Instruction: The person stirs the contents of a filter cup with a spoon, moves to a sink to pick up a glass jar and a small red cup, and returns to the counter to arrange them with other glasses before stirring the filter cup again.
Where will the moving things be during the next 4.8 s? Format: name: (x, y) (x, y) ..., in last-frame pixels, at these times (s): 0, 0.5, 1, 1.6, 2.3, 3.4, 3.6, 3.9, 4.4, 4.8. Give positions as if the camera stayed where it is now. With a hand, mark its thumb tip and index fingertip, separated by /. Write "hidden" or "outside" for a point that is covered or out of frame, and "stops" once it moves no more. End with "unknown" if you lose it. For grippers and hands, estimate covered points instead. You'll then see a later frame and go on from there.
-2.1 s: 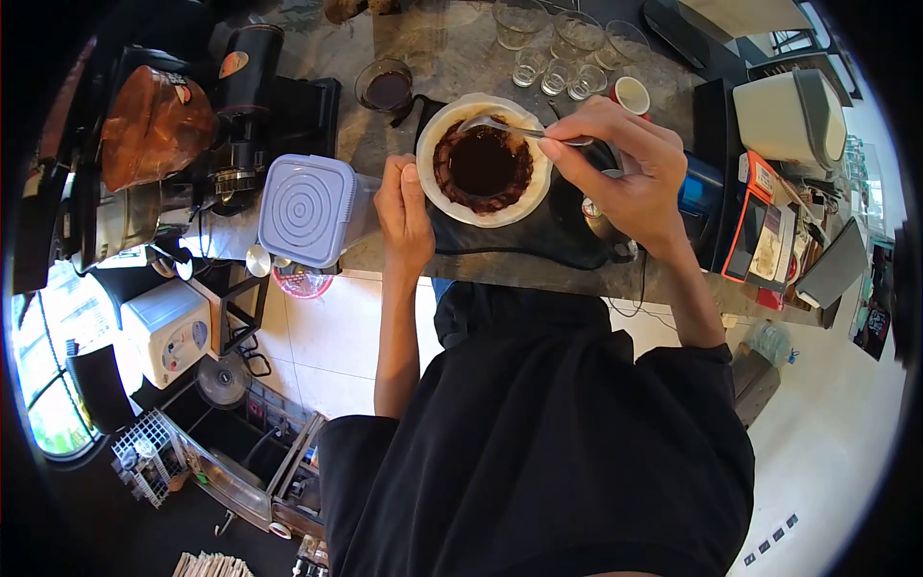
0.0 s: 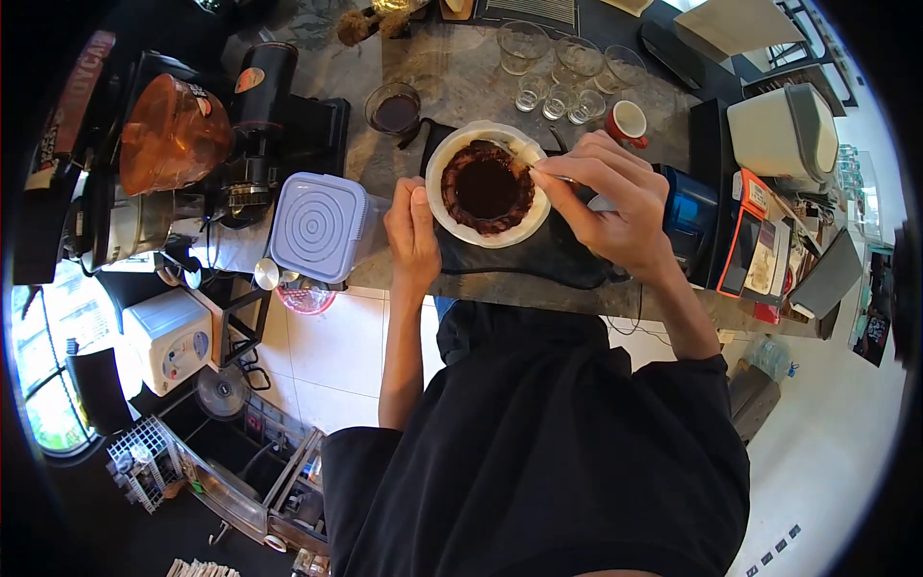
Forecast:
metal spoon: (537, 169) (518, 168) (525, 176) (545, 180) (534, 162) (520, 157) (524, 155) (521, 162) (539, 161) (533, 166)
right hand: (543, 179)/(546, 167) (531, 172)/(531, 161) (541, 181)/(542, 171) (547, 193)/(562, 185) (542, 168)/(553, 161) (520, 136)/(534, 144) (528, 131)/(540, 141) (534, 127)/(542, 147) (546, 149)/(551, 150) (537, 177)/(545, 169)

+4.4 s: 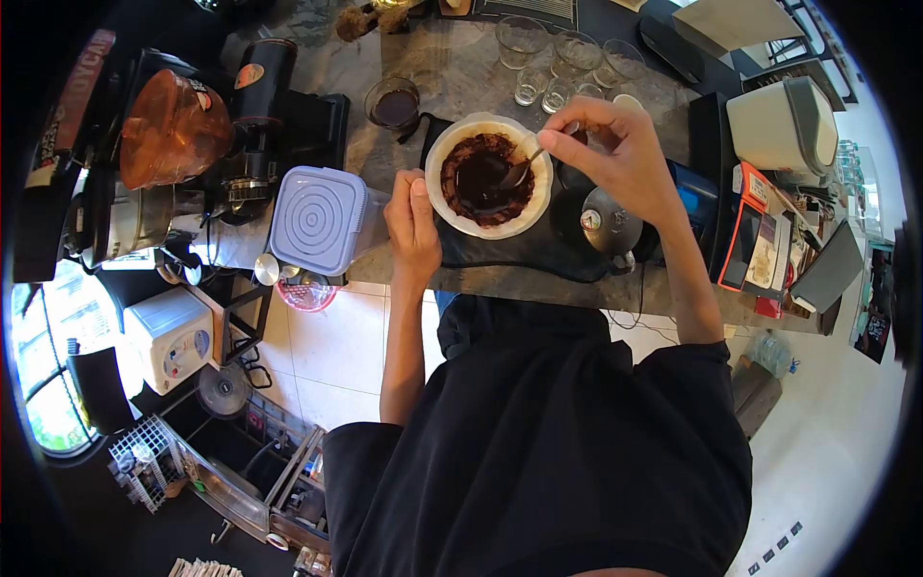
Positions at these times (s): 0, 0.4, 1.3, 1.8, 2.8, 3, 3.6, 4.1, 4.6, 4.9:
metal spoon: (538, 151) (532, 156) (532, 155) (523, 159) (547, 145) (552, 152) (511, 170) (522, 166) (541, 151) (534, 149)
right hand: (544, 139)/(550, 140) (536, 167)/(543, 159) (558, 127)/(571, 154) (518, 154)/(536, 149) (577, 132)/(583, 143) (577, 146)/(589, 139) (529, 175)/(527, 157) (539, 163)/(528, 153) (551, 139)/(557, 129) (542, 122)/(552, 118)

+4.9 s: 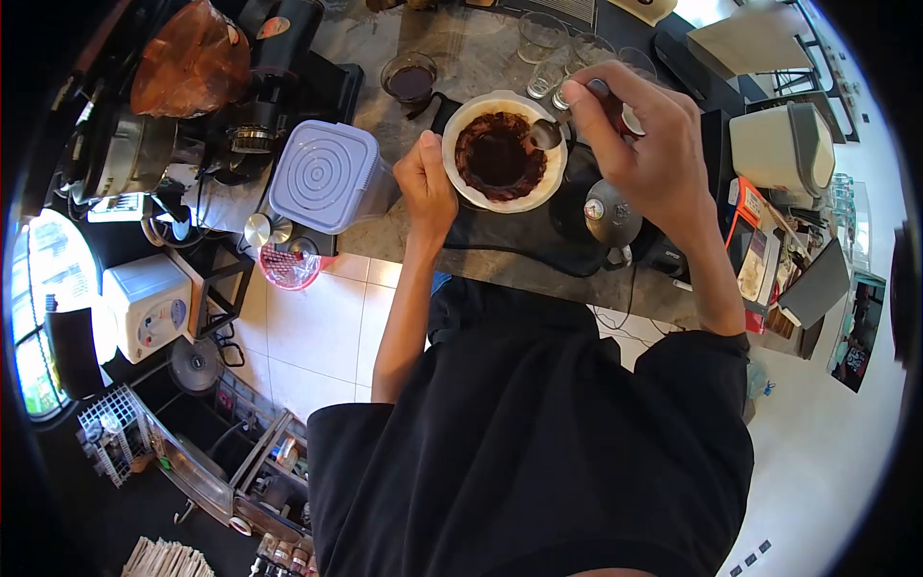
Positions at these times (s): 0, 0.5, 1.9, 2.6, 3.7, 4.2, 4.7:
metal spoon: (564, 118) hidden (535, 138) (538, 152) (548, 136) (547, 132) (564, 124)
right hand: (576, 93)/(583, 93) (508, 106)/(526, 108) (553, 125)/(561, 123) (546, 142)/(556, 138) (562, 127)/(569, 128) (565, 107)/(568, 127) (599, 101)/(604, 127)

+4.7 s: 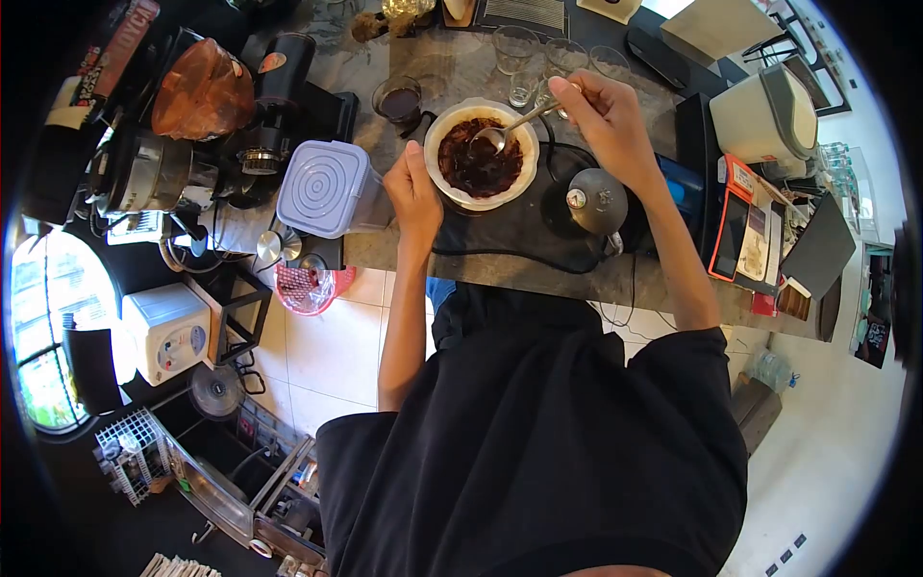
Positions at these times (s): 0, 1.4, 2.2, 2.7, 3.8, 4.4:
metal spoon: (526, 117) (519, 115) (501, 131) (501, 116) hidden (514, 130)
right hand: (553, 90)/(565, 115) (540, 78)/(555, 100) (501, 118)/(511, 112) (499, 93)/(515, 104) (510, 120)/(528, 131) (544, 98)/(549, 123)

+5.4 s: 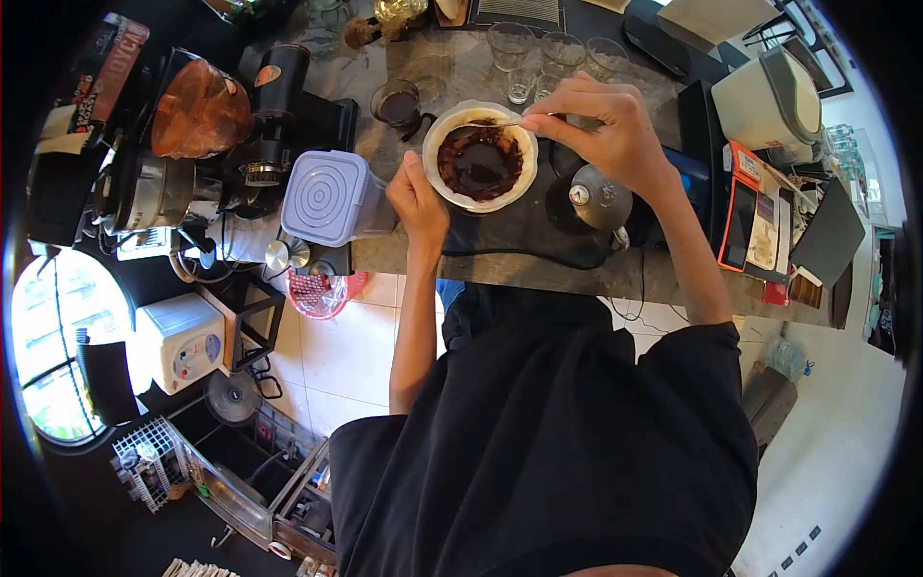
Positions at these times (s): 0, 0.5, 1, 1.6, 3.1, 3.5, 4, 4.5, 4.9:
metal spoon: (513, 124) (504, 128) (482, 130) (492, 113) (468, 146) (471, 140) (481, 141) (485, 136) (481, 152)
right hand: (534, 129)/(537, 118) (528, 131)/(531, 121) (491, 131)/(494, 121) (501, 110)/(501, 107) (474, 149)/(479, 138) (478, 142)/(482, 132) (487, 128)/(492, 125) (492, 116)/(495, 114) (489, 137)/(493, 133)

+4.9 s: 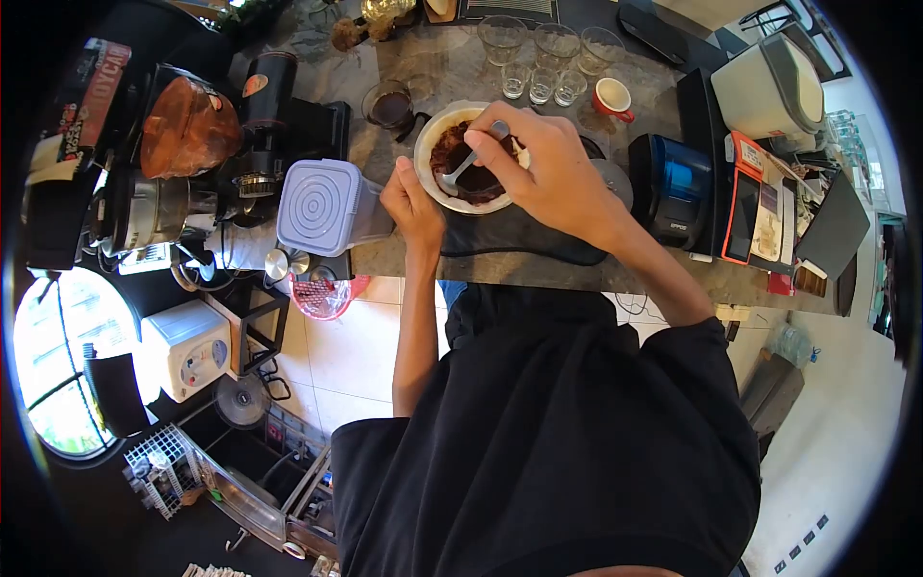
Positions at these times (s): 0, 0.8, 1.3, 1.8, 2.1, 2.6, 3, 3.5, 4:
metal spoon: (472, 157) (471, 155) (486, 146) (481, 150) (483, 140) (527, 122) (499, 132) (499, 137) (484, 140)
right hand: (479, 142)/(484, 136) (473, 141)/(479, 137) (489, 129)/(495, 127) (477, 139)/(479, 133) (490, 132)/(490, 124) (534, 93)/(531, 106) (484, 111)/(495, 123) (484, 116)/(494, 123) (477, 139)/(483, 131)

